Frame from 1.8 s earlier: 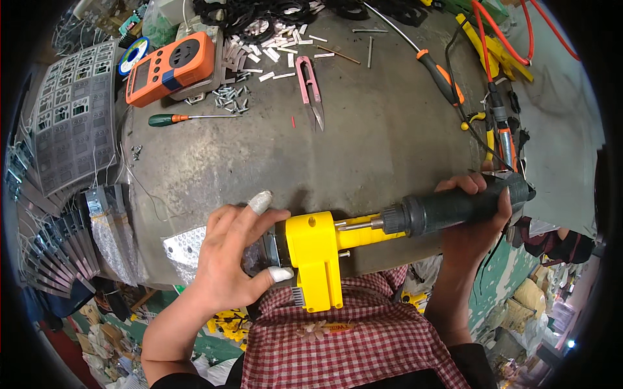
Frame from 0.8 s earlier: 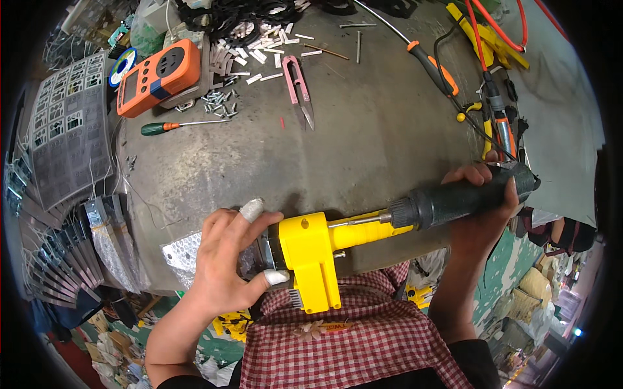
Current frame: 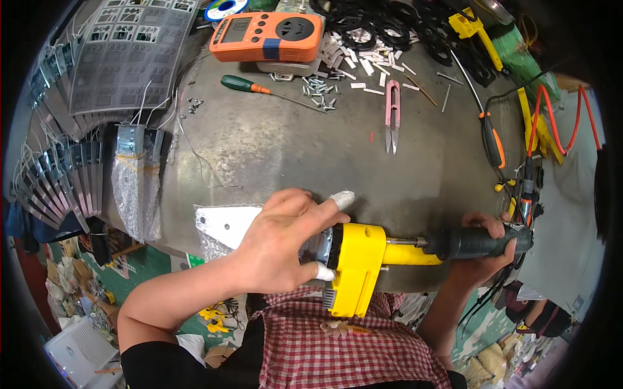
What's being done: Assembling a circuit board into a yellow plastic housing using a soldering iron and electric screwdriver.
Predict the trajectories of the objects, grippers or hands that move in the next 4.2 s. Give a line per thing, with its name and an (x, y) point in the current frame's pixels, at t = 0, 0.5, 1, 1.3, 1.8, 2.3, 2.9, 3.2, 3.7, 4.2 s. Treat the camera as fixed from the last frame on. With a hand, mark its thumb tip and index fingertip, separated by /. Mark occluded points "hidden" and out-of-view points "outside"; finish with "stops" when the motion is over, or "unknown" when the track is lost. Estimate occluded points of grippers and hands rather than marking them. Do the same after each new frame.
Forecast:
assembled yellow pipe welder: (354, 255) (354, 254) (355, 233) (356, 231) (346, 251) (342, 249) (354, 251) stops
dark green electric screwdriver: (472, 243) (473, 239) (394, 279) (388, 295) (468, 250) (462, 240) (468, 245) (469, 245) (465, 244) (465, 237)
left hand: (318, 272)/(343, 193) (320, 271)/(344, 200) (306, 239)/(318, 210) (306, 224)/(310, 203) (309, 266)/(324, 203) (310, 250)/(329, 207) (317, 254)/(336, 213) (323, 258)/(338, 215) stops
right hand: (513, 241)/(508, 217) (514, 235)/(505, 207) (377, 321)/(369, 256) (352, 336)/(344, 270) (524, 257)/(512, 220) (515, 240)/(503, 205) (512, 238)/(506, 210) (512, 239)/(506, 211) (513, 239)/(505, 210) (516, 235)/(510, 203)

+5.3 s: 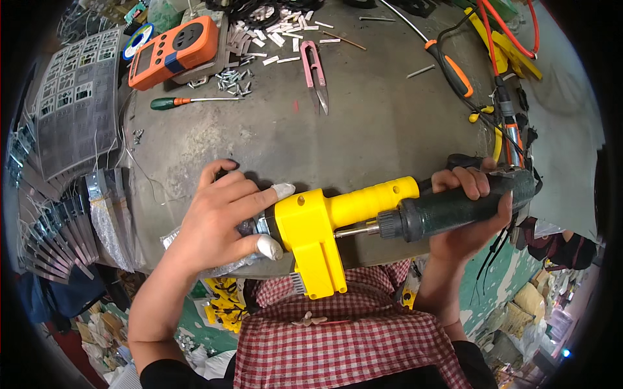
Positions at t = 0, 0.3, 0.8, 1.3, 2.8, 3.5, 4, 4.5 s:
assembled yellow pipe welder: (304, 227) (308, 226) (321, 218) (320, 212) (292, 229) (302, 230) (300, 230) (298, 226)
dark green electric screwdriver: (456, 208) (451, 208) (454, 201) (452, 193) (438, 67) stops
orange pneumatic screwdriver: (512, 136) (512, 136) (512, 136) (512, 136) (503, 149) (504, 240) (470, 210) (455, 212)
left hand: (281, 247)/(279, 186) (285, 249)/(279, 186) (282, 232)/(290, 183) (277, 226)/(278, 173) (267, 259)/(260, 201) (451, 311)/(445, 260) (269, 243)/(271, 194) (271, 239)/(276, 191)
right hand: (511, 196)/(491, 159) (508, 197)/(491, 163) (508, 193)/(491, 161) (502, 188)/(488, 159) (510, 168)/(513, 158) (512, 267)/(508, 195) (508, 204)/(496, 176) (497, 203)/(486, 179)

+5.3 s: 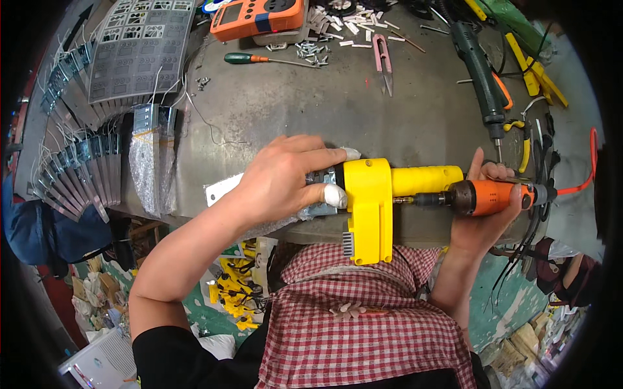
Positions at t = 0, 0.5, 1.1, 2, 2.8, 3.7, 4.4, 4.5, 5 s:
assembled yellow pipe welder: (366, 192) (351, 200) (373, 195) (376, 197) (376, 196) (361, 187) (205, 306) (207, 279) (219, 254)
orange pneumatic screwdriver: (492, 197) (554, 192) (547, 172) stops
yellow-handled pliers: (521, 136) (521, 136) (504, 209) (396, 242) (537, 164) (526, 143) stops
left hand: (333, 193)/(344, 152) (324, 208)/(339, 165) (303, 219)/(302, 153) (315, 211)/(307, 143) (319, 222)/(340, 159) (417, 224)/(435, 172) (174, 299)/(168, 282) (166, 289)/(160, 275) (206, 256)/(202, 251)
right hand: (519, 187)/(508, 172) (561, 170)/(556, 172) (500, 228)/(505, 218) (470, 258)/(468, 225) (520, 174)/(536, 141) (522, 155)/(537, 136) (421, 36)/(419, 27) (418, 21)/(422, 14) (430, 19)/(432, 13)

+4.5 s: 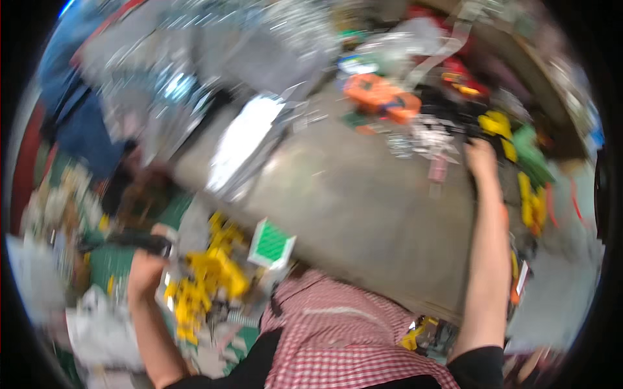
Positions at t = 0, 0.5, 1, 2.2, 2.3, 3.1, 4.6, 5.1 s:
assembled yellow pipe welder: (216, 270) (208, 256) hidden hidden hidden hidden hidden hidden
bubble-wrapped heating plate: (243, 141) (243, 141) (243, 141) (351, 222) (349, 222) (368, 221) (397, 228) (397, 228)
black plastic ring: hidden hidden hidden (430, 261) (431, 261) (406, 259) (414, 262) (414, 262)
yellow plastic housing with handle: hidden hidden hidden hidden hidden hidden (372, 164) (419, 185)
long metal screw: (475, 159) (475, 159) (475, 159) (475, 159) (475, 159) (475, 159) hidden (449, 218)
long metal screw: (480, 200) (480, 200) (480, 200) (480, 200) (480, 200) (480, 200) hidden (464, 223)
left hand: (171, 257)/(171, 242) (196, 252)/(194, 245) (210, 168)/(204, 140) (376, 255)/(394, 251) (373, 254)/(390, 250) (380, 271)/(415, 232) (353, 168)/(357, 156) (414, 206)/(410, 182)
right hand: (467, 146)/(471, 141) (475, 147)/(478, 142) (445, 136)/(448, 133) (420, 279)/(444, 250) (421, 277)/(447, 250) (406, 274)/(432, 211) (470, 161)/(470, 155) (465, 222)/(465, 212)

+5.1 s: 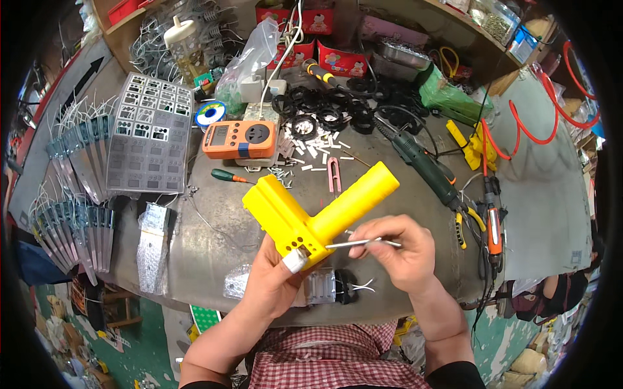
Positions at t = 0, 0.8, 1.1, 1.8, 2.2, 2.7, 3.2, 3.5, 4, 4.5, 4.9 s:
dark green electric screwdriver: (425, 167) (425, 167) (425, 167) (425, 167) (425, 167) (424, 162) (464, 232) (458, 255) (450, 262) stops
bubble-wrapped heating plate: (282, 286) (282, 286) (282, 286) (273, 283) (272, 284) (267, 286) (260, 286) (257, 286) (255, 286) (261, 286) (264, 284)
black plastic ring: (345, 287) (345, 287) (342, 287) (336, 288) (334, 289) (327, 290) (323, 296) (316, 296) (315, 296) (323, 296) (327, 288)
yellow plastic housing with handle: (304, 222) (330, 240) (337, 231) (373, 264) (361, 262) (358, 265) (358, 273) (357, 273) (355, 273) (353, 275) (354, 269)
left hand: (300, 253)/(297, 218) (329, 267)/(316, 228) (330, 258)/(313, 213) (332, 302)/(341, 258) (331, 306)/(338, 263) (334, 302)/(328, 263) (326, 311)/(327, 271) (325, 311)/(323, 273) (319, 311)/(318, 273) (327, 314)/(323, 271) (334, 315)/(326, 269)
right hand: (367, 245)/(365, 233) (356, 259)/(351, 243) (334, 278)/(348, 223) (397, 290)/(390, 266) (396, 292)/(385, 264) (432, 186)/(435, 159) (473, 233)/(470, 205) (490, 249)/(476, 227) (480, 257)/(466, 236) (479, 257)/(467, 235) (487, 259)/(477, 234)

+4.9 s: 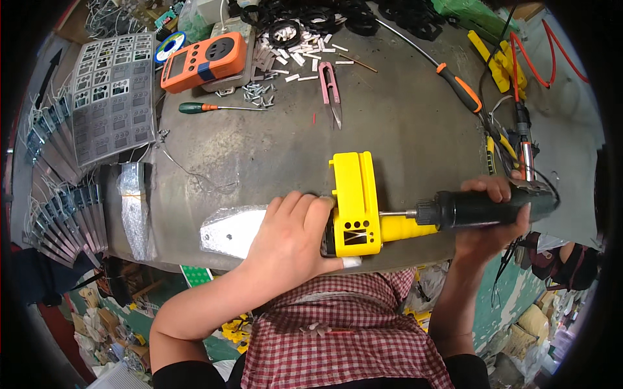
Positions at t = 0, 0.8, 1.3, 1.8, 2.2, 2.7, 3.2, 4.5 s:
dark green electric screwdriver: (482, 208) (478, 225) (479, 222) (473, 223) (483, 217) (485, 140) (468, 145) (468, 145)
black plastic ring: (329, 233) (327, 220) (327, 218) (325, 222) (331, 218) (315, 225) stops
yellow plastic housing with handle: (361, 209) (364, 202) (364, 201) (358, 203) (358, 202) (337, 207) (340, 211) (340, 211)
left hand: (341, 264)/(326, 208) (321, 247)/(314, 202) (324, 250)/(315, 205) (324, 250)/(318, 203) (338, 239)/(329, 193) (306, 230)/(301, 183) (232, 294)/(229, 277) (228, 289)/(221, 280)
right hand: (527, 208)/(515, 173) (525, 223)/(514, 187) (527, 218)/(515, 182) (513, 217)/(504, 187) (519, 217)/(512, 188) (477, 139)/(504, 106) (234, 287)/(225, 279) (233, 291)/(230, 288)

